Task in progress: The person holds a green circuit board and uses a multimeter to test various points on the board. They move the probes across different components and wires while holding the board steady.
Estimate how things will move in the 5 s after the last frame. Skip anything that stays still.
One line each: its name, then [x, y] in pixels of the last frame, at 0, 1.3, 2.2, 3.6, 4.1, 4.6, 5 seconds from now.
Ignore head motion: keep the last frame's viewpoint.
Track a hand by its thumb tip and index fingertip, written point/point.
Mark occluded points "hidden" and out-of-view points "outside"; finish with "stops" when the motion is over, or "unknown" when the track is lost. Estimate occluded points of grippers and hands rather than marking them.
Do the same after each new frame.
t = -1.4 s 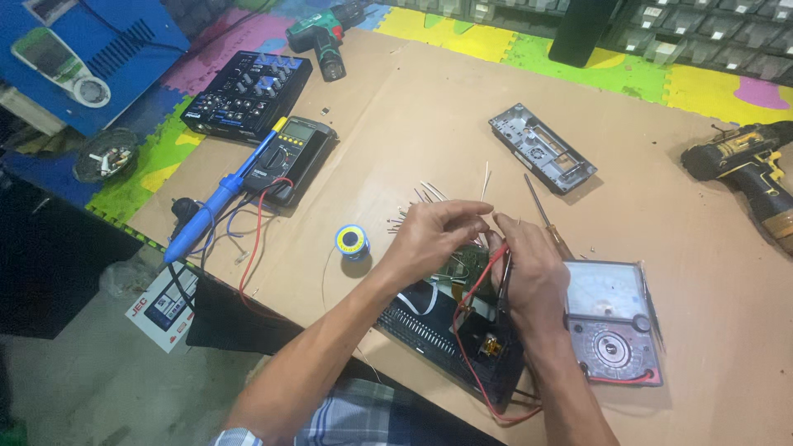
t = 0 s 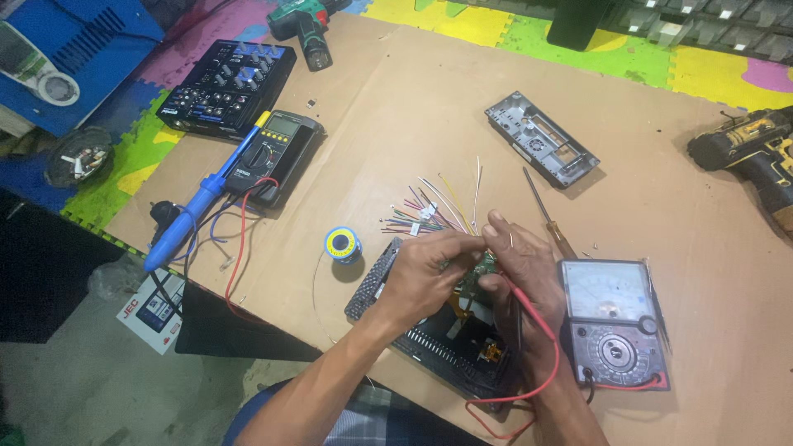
red multimeter probe: [518, 295] [456, 262] stops
black multimeter probe: [515, 316] [555, 280] [522, 290] stops
left hand: [475, 254]/[495, 244] [435, 236]/[447, 239] [433, 242]/[444, 240] [434, 245]/[445, 246] stops
right hand: [479, 284]/[483, 232] [531, 250]/[535, 244] [499, 278]/[504, 265] stops

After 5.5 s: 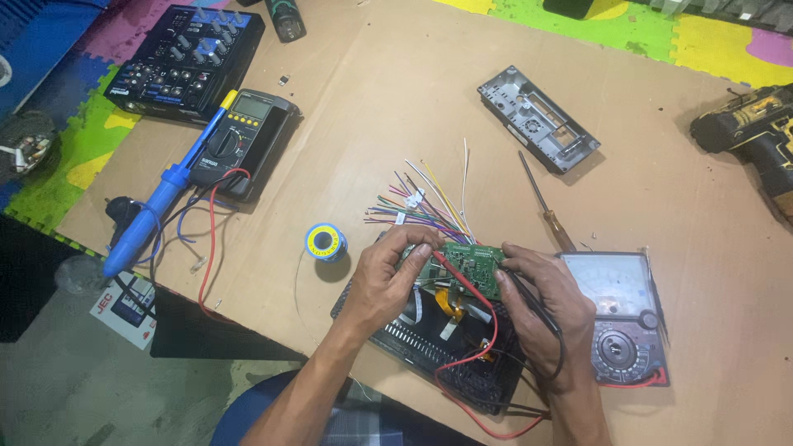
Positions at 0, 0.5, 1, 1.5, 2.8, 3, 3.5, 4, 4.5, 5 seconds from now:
black multimeter probe: [525, 292] [526, 293] [525, 292] [525, 292] [524, 296] [524, 296] [523, 296] [524, 295] [508, 320] [508, 320]
left hand: [426, 246]/[438, 244] [426, 246]/[436, 247] [424, 246]/[438, 246] [425, 247]/[437, 247] [425, 246]/[437, 247] [426, 246]/[436, 247] [425, 246]/[435, 248] [426, 247]/[438, 247] [432, 245]/[443, 244] [435, 229]/[445, 230]
right hand: [499, 276]/[503, 263] [501, 276]/[503, 264] [500, 276]/[503, 263] [500, 275]/[503, 263] [497, 277]/[499, 267] [497, 277]/[500, 267] [497, 278]/[500, 268] [498, 277]/[499, 269] [468, 304]/[470, 285] [466, 308]/[464, 293]

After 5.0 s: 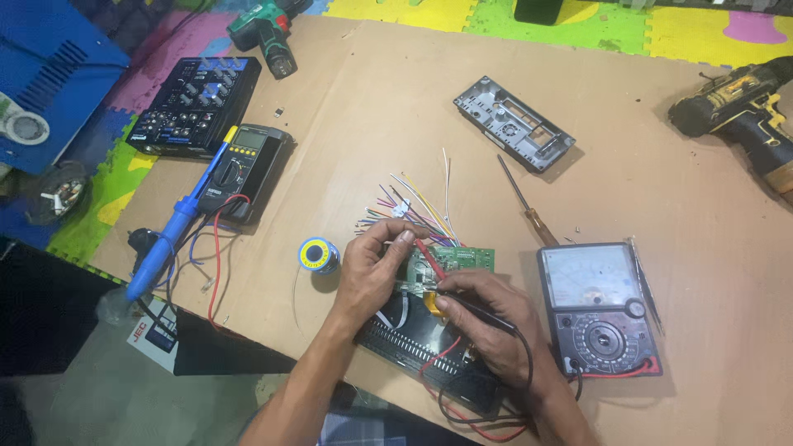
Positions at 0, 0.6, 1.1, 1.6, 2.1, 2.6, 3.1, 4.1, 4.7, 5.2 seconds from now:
red multimeter probe: [430, 259] [461, 241] [437, 254] [419, 267] [416, 266] [418, 267] [416, 270] [408, 277] stops
black multimeter probe: [481, 313] [501, 301] [478, 319] [454, 329] [452, 328] [454, 327] [456, 330] [498, 293] stops
green circuit board: [447, 266] [447, 266] [447, 266] [447, 266] [447, 266] [447, 266] [447, 266] [425, 274] stops
yellow wire: [425, 207] [427, 212] [422, 229] [417, 230] [416, 229] [419, 232] [416, 232] stops
left hand: [409, 233]/[421, 233] [408, 181]/[403, 184] [412, 226]/[412, 231] [409, 243]/[413, 244] [401, 244]/[404, 246] [405, 252]/[407, 246] [398, 246]/[402, 244] [390, 254]/[388, 253] stops
right hand: [440, 304]/[439, 291] [463, 284]/[467, 270] [440, 299]/[442, 280] [420, 312]/[420, 294] [421, 313]/[419, 297] [422, 313]/[421, 298] [423, 314]/[422, 300] [473, 276]/[477, 264] [468, 275]/[470, 267] [469, 275]/[471, 268]

